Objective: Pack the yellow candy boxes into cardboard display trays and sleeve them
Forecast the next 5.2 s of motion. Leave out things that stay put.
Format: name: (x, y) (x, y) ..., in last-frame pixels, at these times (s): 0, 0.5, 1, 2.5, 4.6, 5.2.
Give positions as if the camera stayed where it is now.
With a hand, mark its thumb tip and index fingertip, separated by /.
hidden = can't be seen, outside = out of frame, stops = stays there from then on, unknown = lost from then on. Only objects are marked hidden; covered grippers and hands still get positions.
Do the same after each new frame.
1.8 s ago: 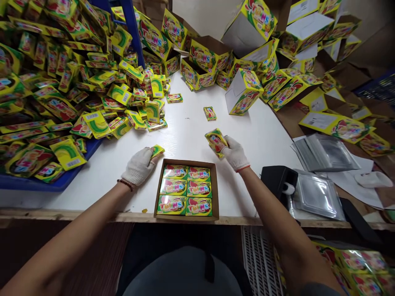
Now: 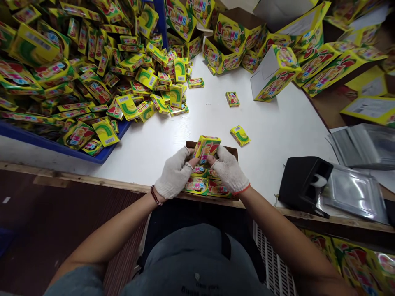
yellow candy box: (202, 148) (194, 157) hidden hidden hidden hidden
yellow candy box: (210, 147) (192, 168) (191, 168) hidden hidden hidden
yellow candy box: (239, 136) (239, 136) (239, 136) (239, 136) (210, 186) (215, 187)
yellow candy box: (106, 132) (106, 132) hidden (197, 168) (188, 167) hidden
yellow candy box: (146, 110) (146, 110) (146, 110) (146, 110) (146, 109) (217, 165)
left hand: (195, 157)/(194, 154) (150, 144)/(145, 137) unknown
right hand: (208, 155)/(203, 150) (194, 167)/(190, 163) (196, 176)/(188, 159) (210, 160)/(207, 157) (216, 189)/(215, 192) (217, 159)/(211, 158)

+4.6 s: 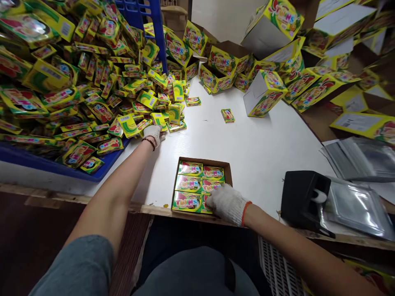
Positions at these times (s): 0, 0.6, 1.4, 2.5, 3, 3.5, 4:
yellow candy box: (147, 127) (217, 180) (216, 186) (216, 186) (216, 186) hidden hidden
yellow candy box: (160, 121) (160, 121) (164, 136) (220, 169) (221, 170) hidden hidden
yellow candy box: (128, 126) (128, 126) (128, 126) (128, 126) (128, 126) (128, 126) (128, 136)
left hand: (169, 119)/(170, 124) (200, 177)/(206, 165) (164, 143)/(164, 144) (214, 175)/(219, 167) (218, 181)/(220, 175) (225, 197)/(226, 184) (137, 139)/(120, 125)
right hand: (218, 208)/(216, 210) (217, 175)/(211, 174) (211, 169)/(209, 170) (235, 172)/(233, 166) (236, 173)/(231, 168) (235, 171)/(232, 159) (195, 205)/(190, 184)

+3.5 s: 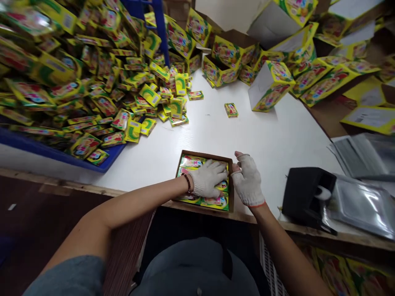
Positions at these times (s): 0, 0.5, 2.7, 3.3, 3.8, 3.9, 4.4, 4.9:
yellow candy box: (133, 132) (128, 128) (181, 174) (194, 171) (189, 178) (192, 176) stops
yellow candy box: hidden hidden (110, 166) (129, 165) (140, 159) (152, 152) (203, 164) (196, 160)
left hand: (223, 190)/(225, 177) (138, 132)/(121, 118) (192, 190)/(182, 153) (121, 169)/(124, 163) (140, 165)/(137, 158) (154, 162)/(152, 148) (196, 167)/(200, 160) (191, 173)/(191, 172)
right hand: (234, 164)/(231, 152) (193, 197)/(189, 177) (190, 171)/(189, 153) (200, 168)/(195, 169) (196, 172)/(198, 178) (195, 172)/(196, 178) (207, 161)/(205, 156) (203, 162)/(203, 157)

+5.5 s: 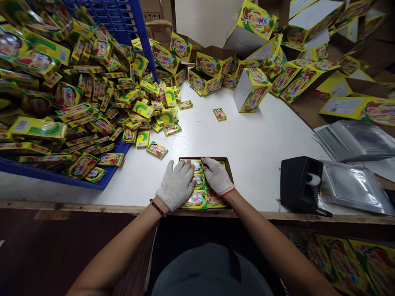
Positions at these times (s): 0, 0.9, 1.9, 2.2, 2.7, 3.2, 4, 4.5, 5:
yellow candy box: (157, 150) (164, 150) (221, 196) (213, 199) (212, 201) stops
yellow candy box: (111, 160) (111, 160) (111, 160) (111, 160) (111, 160) (107, 155) (215, 182) (216, 181) (218, 179)
yellow candy box: (143, 139) (143, 139) (143, 139) (143, 139) (143, 139) (143, 139) (143, 139) (143, 138) (203, 148)
left hand: (194, 180)/(195, 169) (170, 156)/(159, 142) (206, 211)/(208, 205) (193, 196)/(198, 183) (206, 223)/(205, 214) (132, 161)/(131, 159) (172, 151)/(169, 147) (151, 145)/(143, 141) (189, 147)/(196, 153)
right hand: (204, 167)/(198, 162) (216, 155)/(208, 153) (227, 188)/(228, 183) (213, 203)/(211, 187) (220, 202)/(215, 194) (218, 204)/(217, 201) (216, 173)/(215, 175) (206, 179)/(206, 177) (215, 149)/(210, 145)

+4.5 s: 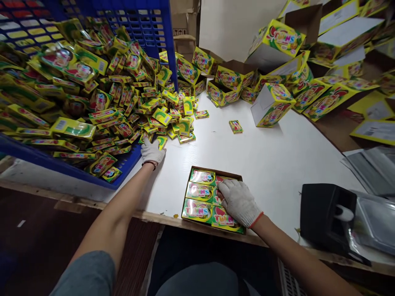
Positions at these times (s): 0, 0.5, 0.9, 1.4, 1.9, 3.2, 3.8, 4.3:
yellow candy box: (160, 142) (221, 162) (230, 179) hidden hidden hidden hidden hidden
yellow candy box: hidden hidden hidden hidden hidden hidden (191, 173) (192, 186)
yellow candy box: hidden hidden hidden hidden hidden hidden (161, 167) (152, 184)
yellow candy box: hidden hidden hidden hidden hidden hidden (178, 153) (188, 165)
yellow candy box: hidden hidden hidden hidden hidden hidden (198, 158) (202, 165)
left hand: (167, 150)/(160, 145) (207, 159)/(212, 166) (211, 176)/(214, 166) (238, 199)/(242, 184) (240, 201)/(247, 186) (200, 119)/(196, 112) (192, 181)/(198, 162) (186, 179)/(187, 175)
right hand: (220, 193)/(219, 191) (234, 164)/(227, 158) (233, 173)/(228, 173) (248, 159)/(249, 148) (256, 164)/(253, 159) (225, 215)/(219, 188) (228, 202)/(223, 184) (230, 196)/(229, 178)

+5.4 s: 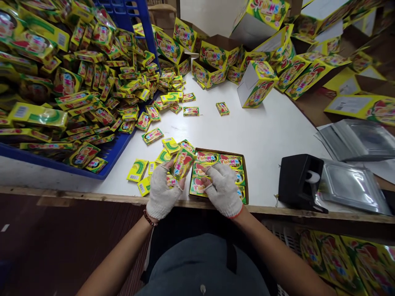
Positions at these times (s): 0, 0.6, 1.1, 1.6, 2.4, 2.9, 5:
yellow candy box: (183, 164) (200, 174) (201, 174) (202, 173) (202, 173) (202, 173) hidden
yellow candy box: (146, 186) (154, 181) (197, 168) (211, 147) (199, 158) (198, 158) hidden
yellow candy box: (171, 146) (171, 146) (171, 146) (171, 146) (170, 146) hidden (218, 159)
left hand: (183, 178)/(174, 162) (158, 189)/(151, 179) (191, 158)/(200, 160) (196, 154)/(193, 153) (177, 152)/(168, 140) unknown
right hand: (200, 177)/(200, 173) (200, 167)/(199, 171) (207, 161)/(199, 152) unknown

